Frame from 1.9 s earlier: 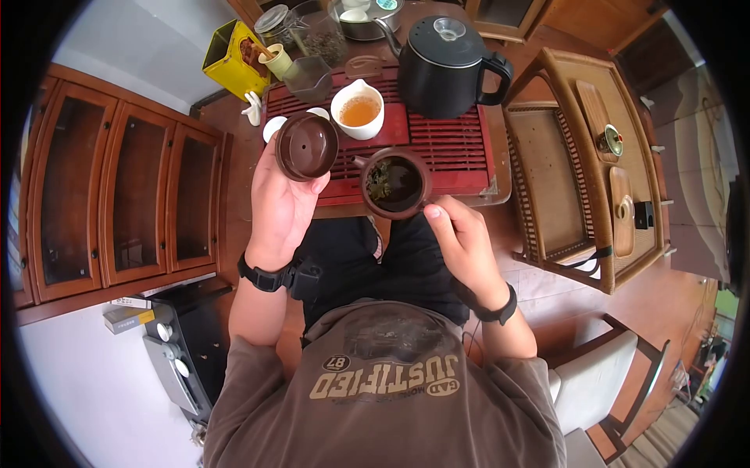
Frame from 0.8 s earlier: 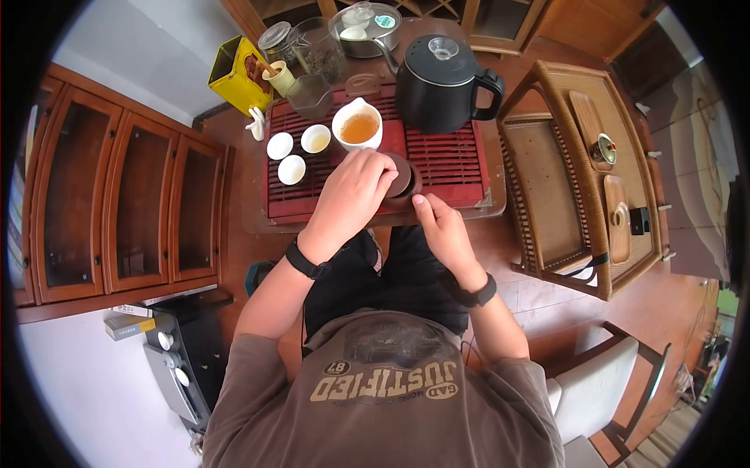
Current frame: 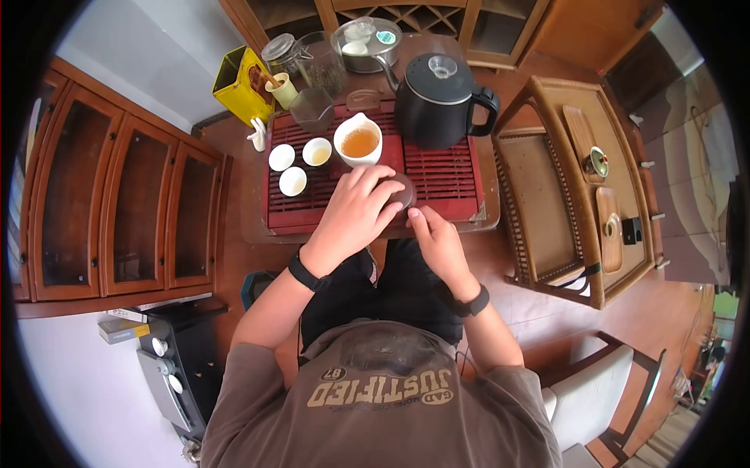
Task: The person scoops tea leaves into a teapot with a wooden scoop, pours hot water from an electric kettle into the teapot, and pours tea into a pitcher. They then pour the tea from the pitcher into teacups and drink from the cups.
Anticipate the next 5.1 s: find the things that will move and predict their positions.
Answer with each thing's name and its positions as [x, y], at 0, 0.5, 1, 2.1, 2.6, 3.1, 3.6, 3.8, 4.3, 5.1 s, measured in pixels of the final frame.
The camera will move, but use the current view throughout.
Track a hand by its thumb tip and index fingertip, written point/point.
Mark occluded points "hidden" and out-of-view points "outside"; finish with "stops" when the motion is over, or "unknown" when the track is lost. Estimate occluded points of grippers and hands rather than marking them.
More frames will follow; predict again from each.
brown clay teapot: [401, 199] [413, 172] [488, 24] [414, 65] [413, 68] hidden hidden hidden hidden hidden
brown clay teapot lid: [401, 190] [452, 175] [513, 33] [433, 68] hidden hidden hidden hidden hidden hidden
white tea pitcher: [357, 142] [357, 142] [357, 142] [357, 142] [357, 142] [357, 142] [358, 143] [367, 138] [396, 164] [398, 165]
small white teacup: [316, 152] [316, 152] [316, 152] [316, 152] [316, 152] [316, 152] [314, 154] [325, 150] [339, 152] [362, 157]
left hand: [395, 208]/[398, 187] [289, 204]/[279, 196] [217, 208]/[221, 205] [241, 201]/[245, 203] [246, 197]/[248, 198] [242, 200]/[242, 200] [295, 179]/[280, 156] [310, 172]/[300, 149] [318, 166]/[311, 142] [353, 173]/[347, 143]
right hand: [412, 211]/[415, 224] [484, 194]/[483, 223] [536, 46]/[536, 67] [458, 80]/[453, 80] [529, 67]/[521, 59] [366, 181]/[392, 129] [342, 162]/[385, 109] [352, 158]/[398, 101] [386, 185]/[419, 125] [370, 188]/[431, 149]

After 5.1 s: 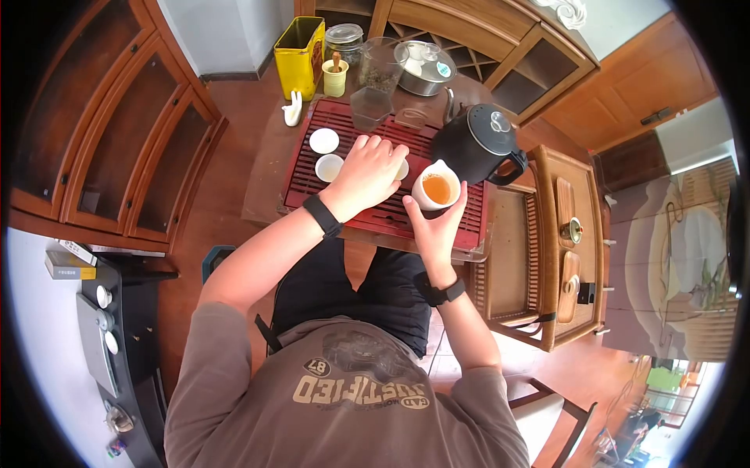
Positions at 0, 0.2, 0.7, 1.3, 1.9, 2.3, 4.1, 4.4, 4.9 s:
white tea pitcher: [436, 187] [437, 187] [439, 189] [450, 178] [430, 178] [425, 177] [431, 158] [429, 158] [422, 171]
left hand: [393, 181]/[401, 153] [392, 181]/[402, 152] [333, 168]/[326, 135] [264, 173]/[259, 165] [268, 168]/[270, 164] [268, 169]/[272, 166] unknown
right hand: [406, 199]/[465, 183] [410, 193]/[462, 180] [413, 195]/[457, 182] [429, 194]/[457, 165] [414, 200]/[434, 164] [413, 200]/[432, 161] [423, 185]/[436, 143] [422, 186]/[435, 143] [415, 198]/[429, 155]

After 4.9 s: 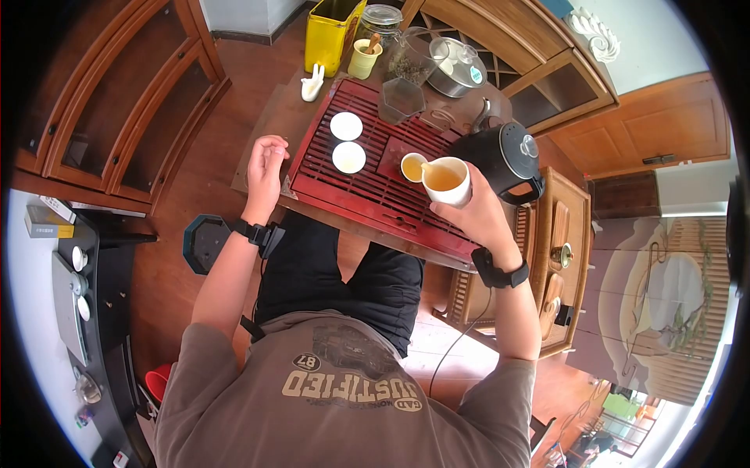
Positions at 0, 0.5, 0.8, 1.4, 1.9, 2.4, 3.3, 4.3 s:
white tea pitcher: [446, 180] [452, 177] [456, 175] [474, 189] [462, 203] stops
small white teacup: [414, 167] [414, 167] [414, 167] [414, 167] [414, 167] [414, 167] [404, 153] [395, 145]

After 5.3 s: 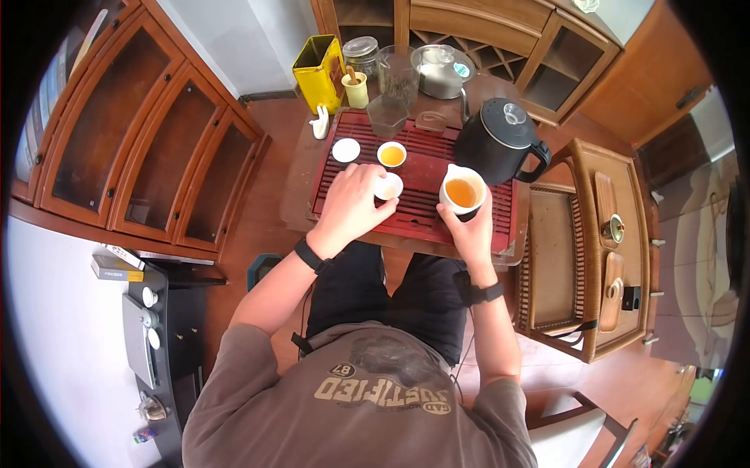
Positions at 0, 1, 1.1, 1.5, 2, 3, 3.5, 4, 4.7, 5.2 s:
white tea pitcher: [462, 191] [462, 192] [466, 192] [485, 186] [456, 191] [447, 189] [450, 183] [452, 177] [447, 188] [447, 187]
small white teacup: [388, 186] [419, 181] stops
left hand: [391, 200]/[382, 177] [415, 201]/[398, 178] [400, 197]/[382, 180] [324, 175]/[315, 174] [330, 175]/[322, 173] [327, 176]/[321, 177] unknown
right hand: [441, 205]/[473, 179] [442, 207]/[474, 179] [445, 207]/[476, 179] [467, 206]/[489, 173] [445, 216]/[462, 176] [441, 215]/[453, 175] unknown

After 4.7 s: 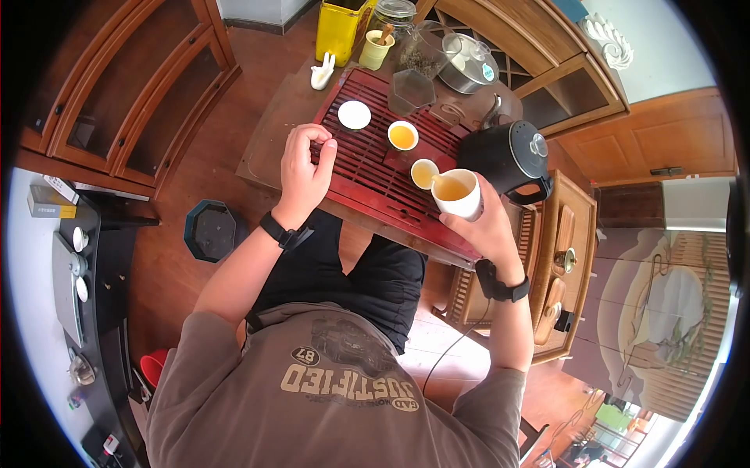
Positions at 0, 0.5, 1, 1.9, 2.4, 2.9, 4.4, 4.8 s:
white tea pitcher: [457, 193] [459, 193] [466, 189] [477, 196] [473, 200] hidden hidden [474, 201]
small white teacup: [424, 174] [424, 174] [424, 174] [424, 174] [424, 174] [426, 175] [369, 153] [368, 153]
right hand: [446, 218]/[465, 176] [448, 217]/[469, 173] [453, 216]/[474, 172] [455, 208]/[491, 186] [451, 209]/[489, 193] unknown

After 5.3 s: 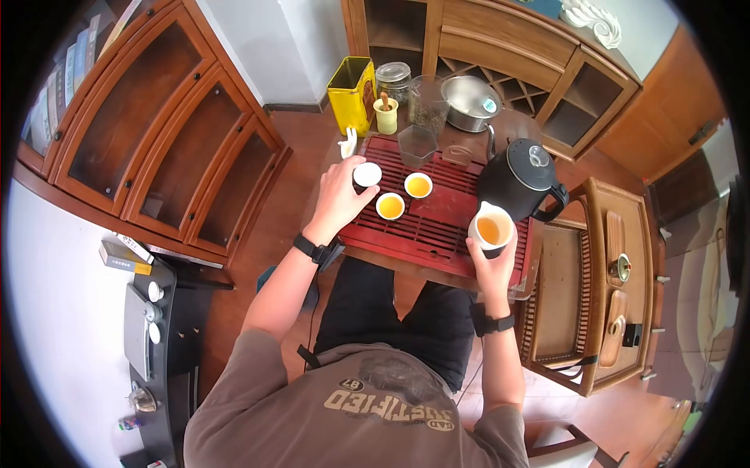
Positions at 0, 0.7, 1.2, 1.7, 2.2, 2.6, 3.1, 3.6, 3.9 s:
white tea pitcher: [491, 228] [490, 228] [490, 228] [490, 227] [492, 228] [479, 235] [466, 236] stops
small white teacup: [367, 175] [443, 230] stops
left hand: [375, 190]/[364, 161] [441, 248]/[444, 223] [433, 242]/[435, 216] [361, 190]/[355, 188] [369, 198]/[362, 194] stops
right hand: [470, 239]/[505, 218] [469, 239]/[504, 218] [469, 239]/[504, 218] [468, 239]/[503, 219] [473, 246]/[503, 215] [465, 257]/[486, 218] [456, 260]/[473, 218] stops

